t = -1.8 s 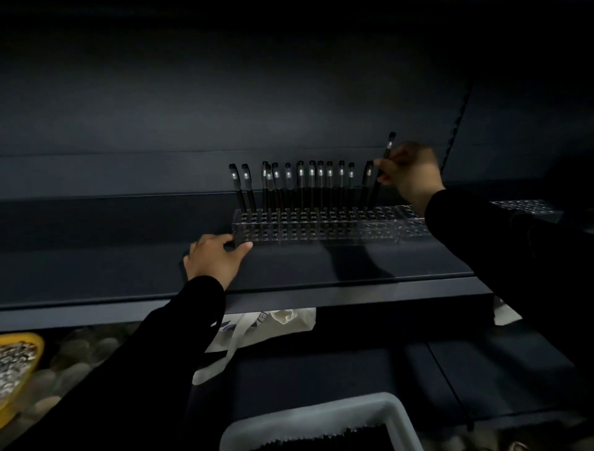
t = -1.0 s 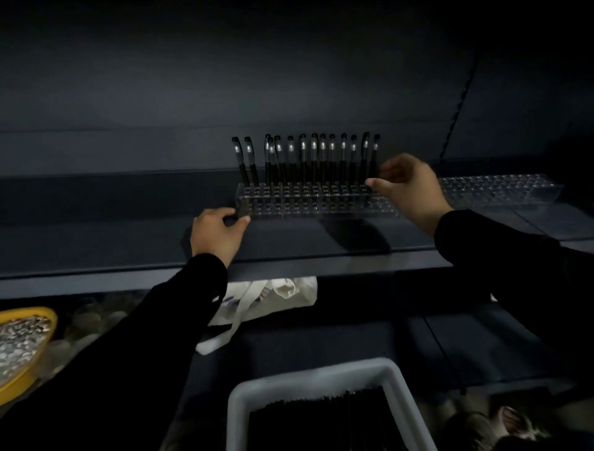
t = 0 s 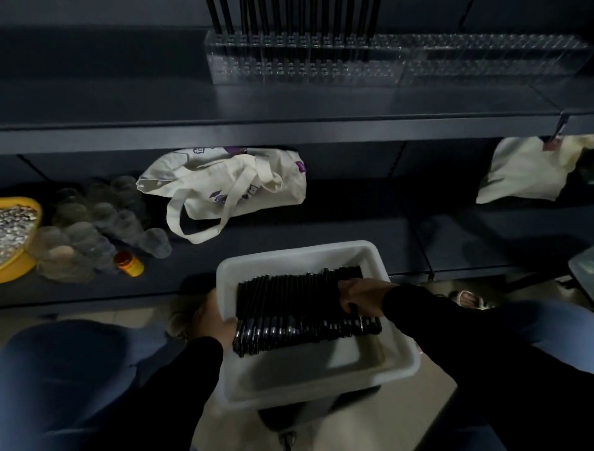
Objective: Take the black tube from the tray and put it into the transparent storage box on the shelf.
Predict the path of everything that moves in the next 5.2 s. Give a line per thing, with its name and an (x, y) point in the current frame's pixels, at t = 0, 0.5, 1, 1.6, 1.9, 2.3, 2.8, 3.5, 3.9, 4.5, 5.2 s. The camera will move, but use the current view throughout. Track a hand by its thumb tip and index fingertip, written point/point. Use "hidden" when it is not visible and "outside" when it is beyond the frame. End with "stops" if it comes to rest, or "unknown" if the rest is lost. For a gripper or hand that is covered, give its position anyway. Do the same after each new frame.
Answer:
black capped pen: hidden (345, 297) (332, 188) outside outside (392, 10) stops
black capped pen: hidden hidden hidden hidden hidden hidden hidden hidden hidden (347, 294) (358, 163)
left hand: (235, 318)/(224, 292) (234, 321)/(225, 295) (224, 231)/(217, 224) (220, 74)/(185, 65) (226, 77)/(206, 73) (224, 73)/(211, 76) (233, 177)/(223, 149) (239, 319)/(219, 292) (239, 320)/(221, 294) (239, 320)/(223, 294) (222, 207)/(215, 191)
right hand: (351, 307)/(349, 304) (344, 298)/(338, 301) (326, 176)/(331, 183) outside outside (398, 4)/(387, 9) (354, 134)/(362, 113) (349, 309)/(335, 301) (355, 309)/(338, 309) (353, 306)/(343, 303) (361, 155)/(360, 147)

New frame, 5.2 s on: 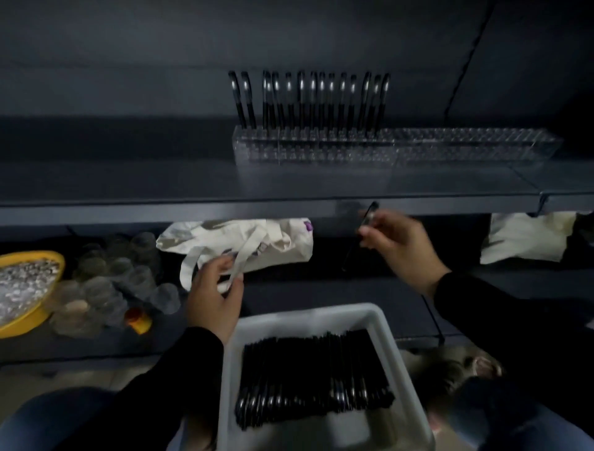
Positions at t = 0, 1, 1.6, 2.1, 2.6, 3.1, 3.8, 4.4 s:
black capped pen: (360, 236) (397, 103) (393, 110) stops
black capped pen: hidden hidden hidden hidden hidden (322, 360) (289, 159) (251, 83)
left hand: (237, 273)/(232, 258) (248, 159)/(234, 158) (229, 172)/(224, 169) (242, 372)/(223, 349) (234, 389)/(233, 368) (240, 388)/(236, 372) (230, 180)/(214, 159) (246, 163)/(233, 151)
right hand: (363, 230)/(362, 225) (398, 100)/(397, 90) (386, 127)/(398, 111) (319, 310)/(316, 291) (336, 375)/(327, 377) (324, 360)/(323, 360) (285, 140)/(292, 141) (244, 67)/(249, 68)

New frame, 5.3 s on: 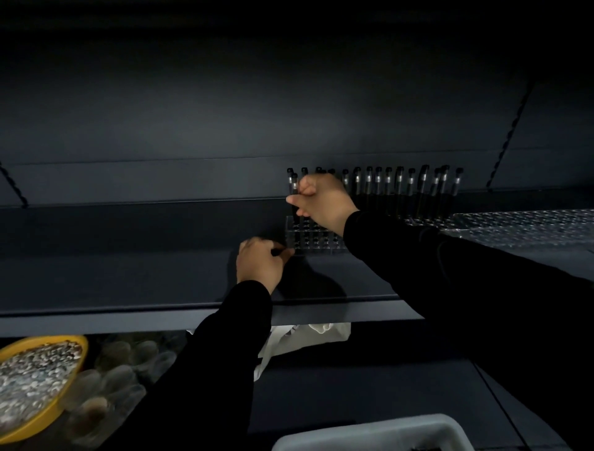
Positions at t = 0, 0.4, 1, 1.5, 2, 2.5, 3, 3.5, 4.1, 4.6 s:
black capped pen: hidden hidden hidden hidden hidden outside (393, 328) (334, 165) (309, 200) (308, 200)
left hand: (290, 247)/(282, 247) (279, 251)/(271, 245) outside outside outside outside/(265, 432) (287, 332)/(265, 301) (297, 245)/(274, 236) (293, 249)/(282, 244) (297, 348)/(288, 318)
right hand: (290, 197)/(298, 195) (329, 214)/(334, 204) outside outside outside outside (385, 327)/(393, 331) (325, 161)/(334, 169) (300, 199)/(306, 201) (384, 295)/(391, 275)

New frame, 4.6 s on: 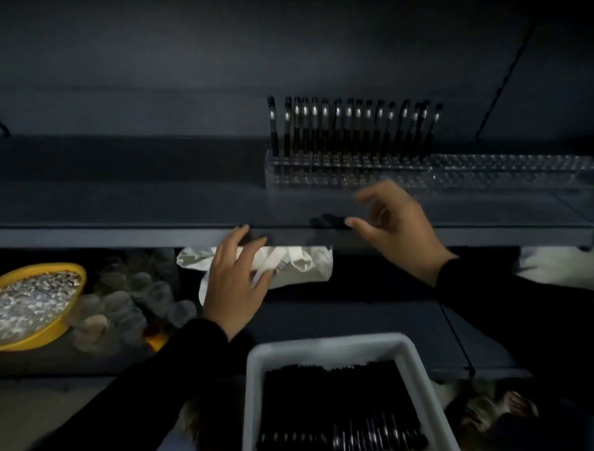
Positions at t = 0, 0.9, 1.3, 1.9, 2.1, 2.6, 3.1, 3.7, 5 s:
black capped pen: hidden hidden (350, 421) (351, 323) (345, 256) (310, 112) (303, 126) (297, 133) (297, 133)
left hand: (269, 266)/(262, 241) (257, 426)/(245, 390) (257, 428)/(244, 389) (258, 378)/(239, 335) (253, 303)/(239, 266) (280, 175)/(252, 167) (279, 176)/(265, 173) (277, 193)/(255, 184) (255, 409)/(244, 401)
right hand: (348, 218)/(357, 201) (362, 437)/(348, 422) (359, 449)/(343, 423) (351, 321)/(344, 314) (345, 247)/(346, 234) (307, 85)/(308, 71) (299, 100)/(298, 89) (331, 197)/(329, 150) (358, 450)/(337, 410)

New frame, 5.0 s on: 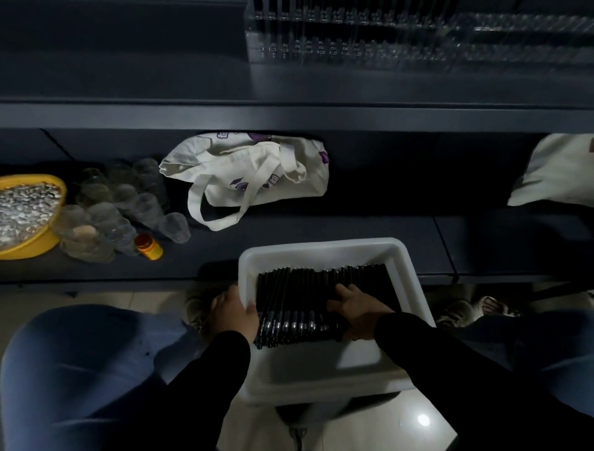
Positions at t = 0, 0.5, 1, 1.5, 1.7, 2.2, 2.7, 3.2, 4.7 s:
black capped pen: hidden (336, 275) (338, 93) outside outside outside stops
left hand: (248, 302)/(238, 296) (248, 299)/(236, 289) (252, 113)/(245, 96) (266, 43)/(244, 39) (272, 43)/(251, 44) (268, 47)/(253, 45) (266, 221)/(237, 183) (252, 307)/(244, 287) (261, 56)/(230, 24)
right hand: (344, 334)/(327, 304) (331, 292)/(328, 279) (337, 65)/(338, 69) outside outside outside (346, 207)/(352, 185) (333, 325)/(317, 303) outside

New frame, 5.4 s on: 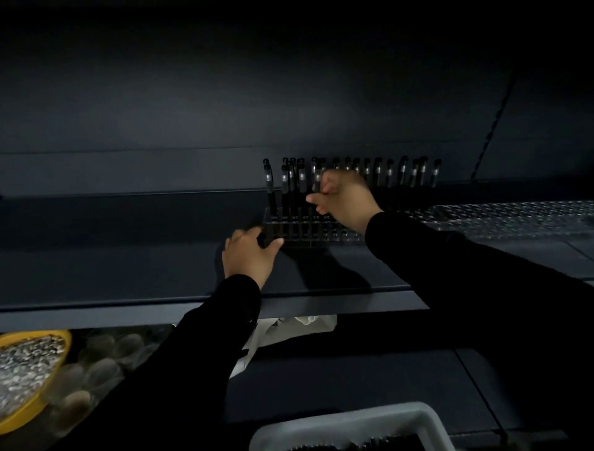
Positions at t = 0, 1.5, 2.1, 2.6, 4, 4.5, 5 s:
black capped pen: hidden outside (353, 428) (349, 167) (332, 203) hidden hidden
left hand: (279, 237)/(263, 230) outside (276, 437)/(258, 401) (279, 235)/(252, 225) (285, 359)/(270, 322) outside outside
right hand: (310, 195)/(324, 194) outside (353, 427)/(350, 415) (348, 158)/(357, 160) (363, 303)/(366, 280) outside outside

